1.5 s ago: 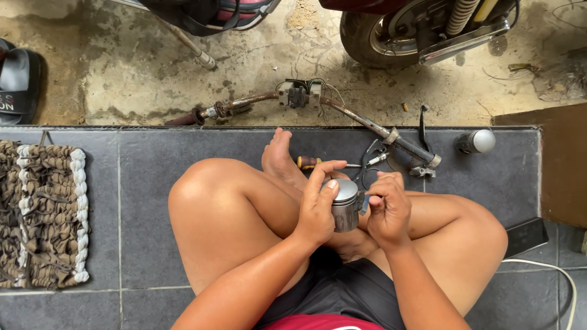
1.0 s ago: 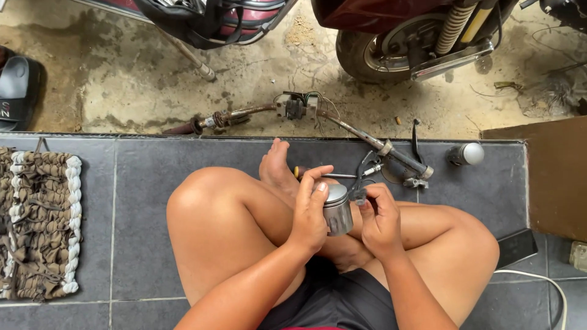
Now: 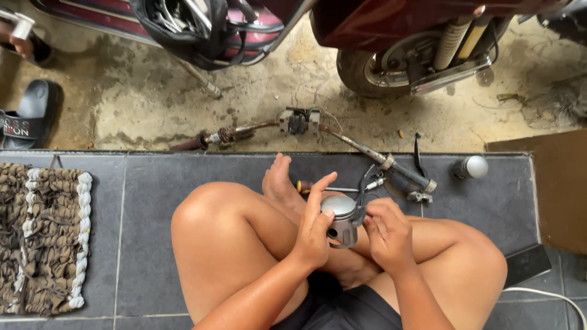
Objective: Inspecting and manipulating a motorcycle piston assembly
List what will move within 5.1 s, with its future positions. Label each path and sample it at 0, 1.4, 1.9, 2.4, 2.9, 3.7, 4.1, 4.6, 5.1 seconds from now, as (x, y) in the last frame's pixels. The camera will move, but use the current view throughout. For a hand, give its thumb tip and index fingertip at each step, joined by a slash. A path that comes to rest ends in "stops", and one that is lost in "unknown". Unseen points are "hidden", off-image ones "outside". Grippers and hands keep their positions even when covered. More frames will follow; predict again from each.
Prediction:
left hand: (330, 211)/(332, 175) (344, 211)/(337, 181) (334, 210)/(335, 179) (334, 209)/(335, 173) (326, 200)/(333, 173) (340, 205)/(327, 169) (341, 209)/(323, 167) stops

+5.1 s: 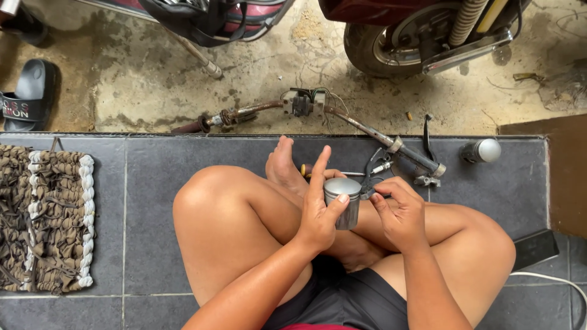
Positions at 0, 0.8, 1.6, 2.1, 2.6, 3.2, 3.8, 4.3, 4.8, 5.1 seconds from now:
small blue-handled brush: (368, 193) (372, 197) (367, 198) (370, 201) (366, 197) (365, 199) (370, 199) (369, 202) (366, 209) (365, 221)
left hand: (345, 196)/(324, 150) (346, 199)/(337, 155) (339, 192)/(338, 153) (333, 194)/(338, 157) (338, 193)/(338, 154) (344, 196)/(334, 157) (336, 196)/(333, 156) (338, 199)/(350, 163) (347, 198)/(340, 160) (347, 194)/(346, 164)
right hand: (373, 191)/(371, 193) (378, 193)/(375, 197) (373, 194)/(372, 198) (374, 196)/(371, 201) (370, 193)/(369, 197) (369, 194)/(368, 195) (374, 193)/(374, 195) (373, 198)/(372, 198) (371, 201)/(369, 202) (371, 214)/(365, 217)

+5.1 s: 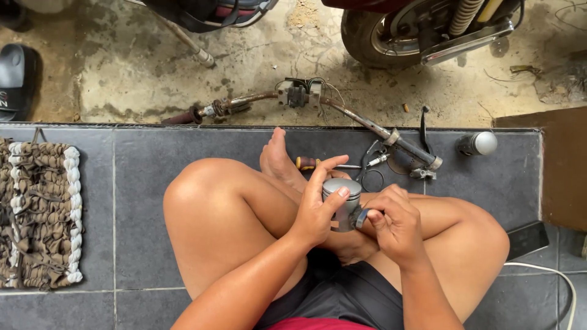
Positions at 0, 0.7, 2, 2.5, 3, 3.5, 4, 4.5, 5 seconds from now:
small blue-handled brush: (362, 216) (366, 201) (359, 201) (350, 214) (350, 215) (363, 204) (360, 205) (355, 212) (359, 214)
right hand: (369, 210)/(362, 212) (371, 199)/(373, 200) (365, 197)/(368, 200) (358, 214)/(356, 205) (354, 215)/(361, 210) (365, 201)/(372, 200) (365, 198)/(373, 197) (358, 205)/(367, 203) (363, 208)/(367, 207)

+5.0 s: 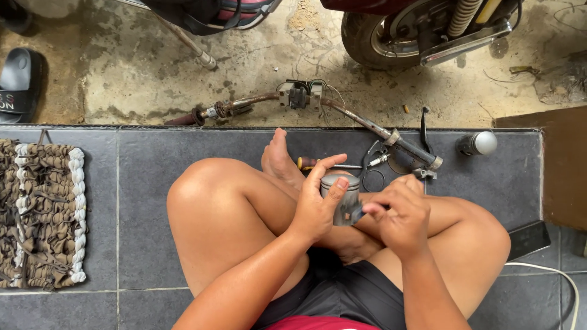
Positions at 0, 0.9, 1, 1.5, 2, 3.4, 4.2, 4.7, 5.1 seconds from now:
small blue-handled brush: (359, 212) (361, 213) (349, 230) (353, 232) (353, 225) (353, 215) (354, 206) (371, 201) (352, 220)
left hand: (344, 177)/(343, 155) (341, 181)/(344, 156) (339, 179)/(344, 153) (334, 182)/(348, 156) (339, 177)/(346, 158) (336, 182)/(336, 150) (352, 183)/(348, 160) (351, 192)/(350, 159) (344, 187)/(349, 157)
right hand: (362, 206)/(367, 206) (363, 211)/(369, 208) (349, 230)/(359, 224) (356, 230)/(361, 223) (355, 226)/(365, 218) (353, 211)/(363, 205) (353, 203)/(366, 198) (375, 203)/(381, 197) (352, 221)/(363, 213)

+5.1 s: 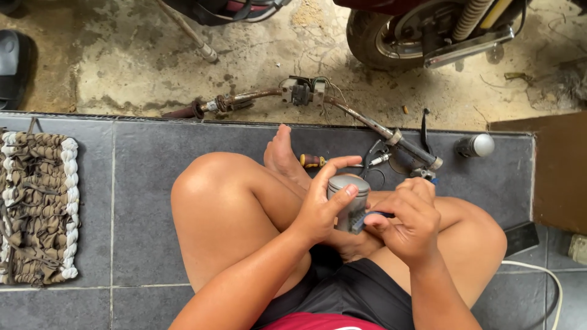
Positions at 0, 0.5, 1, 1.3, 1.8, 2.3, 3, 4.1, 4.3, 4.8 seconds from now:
small blue-handled brush: (361, 221) (385, 189) (374, 195) stops
left hand: (356, 188)/(360, 158) (339, 179)/(353, 157) (344, 186)/(349, 156) (343, 189)/(349, 154) (348, 190)/(350, 150) (345, 188)/(347, 147) (354, 191)/(350, 146) (358, 191)/(344, 143) (346, 183)/(349, 149) (353, 185)/(349, 145)
right hand: (362, 222)/(371, 214) (389, 191)/(389, 186) (380, 192)/(382, 193) (380, 191)/(384, 193) (380, 193)/(383, 196) (375, 196)/(379, 199) (375, 196)/(379, 201) (379, 192)/(379, 198) (378, 199)/(382, 201) (375, 196)/(376, 201)

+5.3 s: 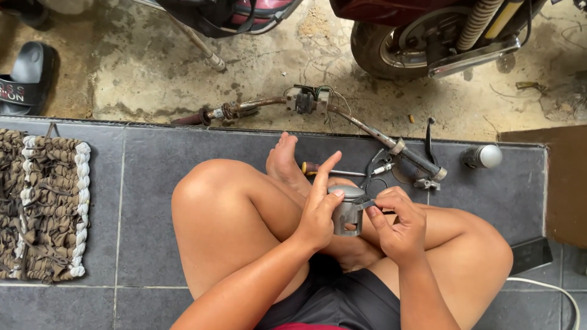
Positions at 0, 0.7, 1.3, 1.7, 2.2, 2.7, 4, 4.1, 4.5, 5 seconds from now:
small blue-handled brush: (369, 204) (374, 202) (372, 200) (370, 204) (388, 207) (379, 215) (382, 212) (385, 212) (384, 211) (388, 214)
left hand: (341, 195)/(339, 153) (350, 200)/(335, 154) (353, 200)/(341, 158) (349, 196)/(341, 154) (343, 190)/(341, 155) (357, 200)/(363, 174) (349, 201)/(364, 187) (352, 203)/(369, 184) (360, 206)/(366, 176) (356, 206)/(373, 178)
right hand: (370, 204)/(371, 207) (379, 202)/(378, 207) (377, 199)/(378, 205) (373, 201)/(373, 208) (397, 203)/(386, 205) (387, 207)/(374, 210) (388, 201)/(382, 209) (390, 201)/(383, 208) (389, 200)/(384, 208) (394, 200)/(387, 212)

